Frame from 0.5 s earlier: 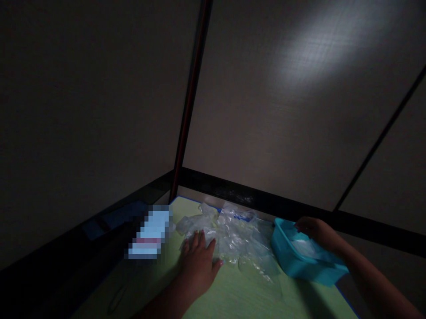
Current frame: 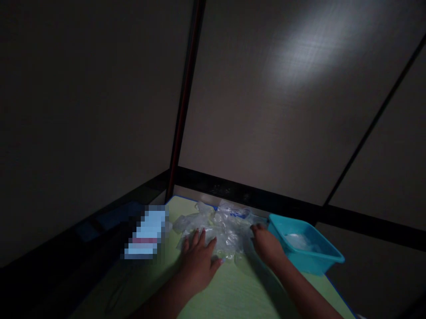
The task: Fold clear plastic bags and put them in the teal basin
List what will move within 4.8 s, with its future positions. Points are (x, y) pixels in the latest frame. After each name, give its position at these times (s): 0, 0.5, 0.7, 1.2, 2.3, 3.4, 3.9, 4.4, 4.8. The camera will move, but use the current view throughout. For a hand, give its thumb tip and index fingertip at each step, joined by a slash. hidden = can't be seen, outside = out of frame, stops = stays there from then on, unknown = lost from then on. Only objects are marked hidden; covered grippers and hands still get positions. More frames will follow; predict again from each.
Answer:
clear plastic bag with handles: (252, 246) (248, 243) (241, 247) (232, 272) (233, 278) (232, 285) (228, 282) (237, 273) (245, 272)
left hand: (220, 259)/(217, 238) (225, 257)/(220, 237) (224, 247)/(219, 226) (234, 270)/(229, 272) (229, 255)/(223, 268) (214, 232)/(211, 245) (211, 228)/(210, 242) (222, 243)/(217, 249) (222, 248)/(224, 259)
right hand: (256, 237)/(252, 232) (256, 231)/(253, 235) (251, 225)/(250, 227) (235, 256)/(241, 270) (253, 247)/(249, 265) (248, 248)/(249, 257) (241, 251)/(242, 263) (251, 245)/(249, 255) (259, 243)/(258, 248)

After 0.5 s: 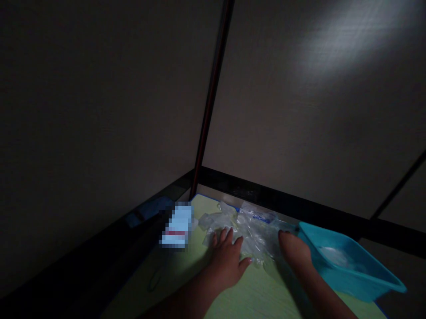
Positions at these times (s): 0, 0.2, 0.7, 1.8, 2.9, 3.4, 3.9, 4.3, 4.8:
clear plastic bag with handles: (277, 250) (272, 253) (261, 272) (260, 279) (256, 286) (252, 282) (261, 274) (270, 274) (256, 299)
left hand: (252, 260)/(245, 239) (251, 250)/(244, 227) (262, 274)/(256, 276) (256, 258)/(251, 271) (241, 233)/(237, 246) (237, 229)/(236, 242) (250, 246)/(243, 251) (251, 250)/(252, 261) (244, 237)/(249, 247)
right hand: (284, 239)/(280, 242) (279, 231)/(277, 233) (264, 261)/(270, 276) (284, 255)/(279, 272) (279, 255)/(279, 264) (270, 256)/(271, 269) (281, 252)/(279, 262) (291, 251)/(289, 256) (267, 275)/(268, 285)

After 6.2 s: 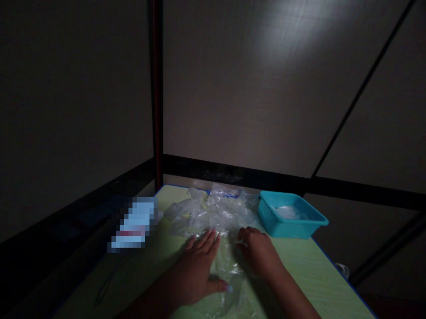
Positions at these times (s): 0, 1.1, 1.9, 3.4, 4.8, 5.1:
clear plastic bag with handles: (230, 270) (229, 280) (231, 276) (227, 277) (226, 275) (220, 274)
left hand: (228, 291)/(223, 238) outside/(224, 247) (226, 318)/(229, 247) outside/(228, 248) (219, 258)/(218, 242) (205, 241)/(206, 234)
right hand: (243, 245)/(239, 241) (259, 251)/(258, 252) (241, 236)/(245, 240) (230, 232)/(225, 224) (240, 224)/(240, 214) (236, 233)/(231, 229)

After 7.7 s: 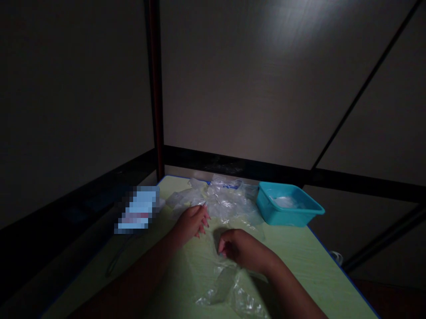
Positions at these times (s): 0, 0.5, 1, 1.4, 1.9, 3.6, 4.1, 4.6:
clear plastic bag with handles: (220, 262) (226, 261) (232, 265) (228, 263) (235, 268) (233, 253) (235, 251) (236, 262)
left hand: (208, 204)/(208, 218) (220, 228)/(219, 223) (228, 295)/(233, 239) (231, 288)/(235, 235) unknown
right hand: (230, 252)/(220, 257) (235, 256)/(232, 255) (251, 264)/(250, 255) (236, 273)/(228, 235) outside/(246, 309) unknown

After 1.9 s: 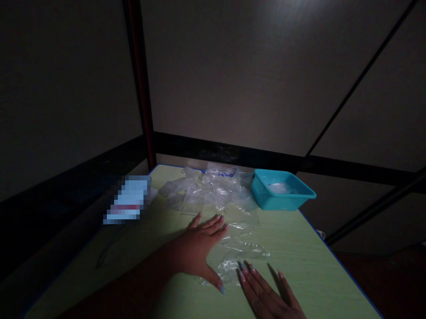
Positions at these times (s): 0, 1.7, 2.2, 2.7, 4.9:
clear plastic bag with handles: (230, 251) (229, 238) (231, 235) (231, 245) (233, 253)

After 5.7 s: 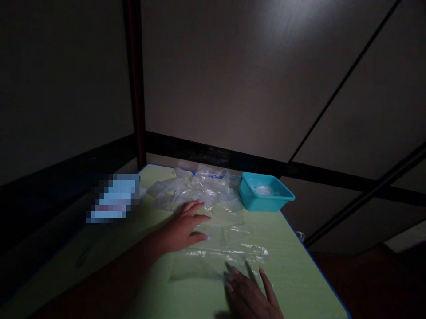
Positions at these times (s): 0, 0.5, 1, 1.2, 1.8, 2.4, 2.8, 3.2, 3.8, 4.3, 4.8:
clear plastic bag with handles: (218, 248) (217, 248) (213, 246) (212, 245) (212, 243) (210, 243) (209, 242) (209, 242) (208, 241) (217, 246) (215, 244)
left hand: (204, 239)/(211, 220) (211, 232)/(216, 227) (207, 217)/(204, 226) (206, 220)/(198, 228) (198, 246)/(194, 230) (198, 215)/(192, 224) (198, 214)/(194, 223) (201, 230)/(196, 229) (197, 224)/(194, 224) (216, 262)/(228, 230) (220, 267)/(224, 231)
right hand: (238, 301)/(225, 289) (242, 285)/(237, 288) (232, 248)/(232, 253) (231, 243)/(231, 249) (226, 244)/(223, 238) (226, 239)/(224, 238) (225, 236)/(226, 237) (226, 234)/(226, 234) stops

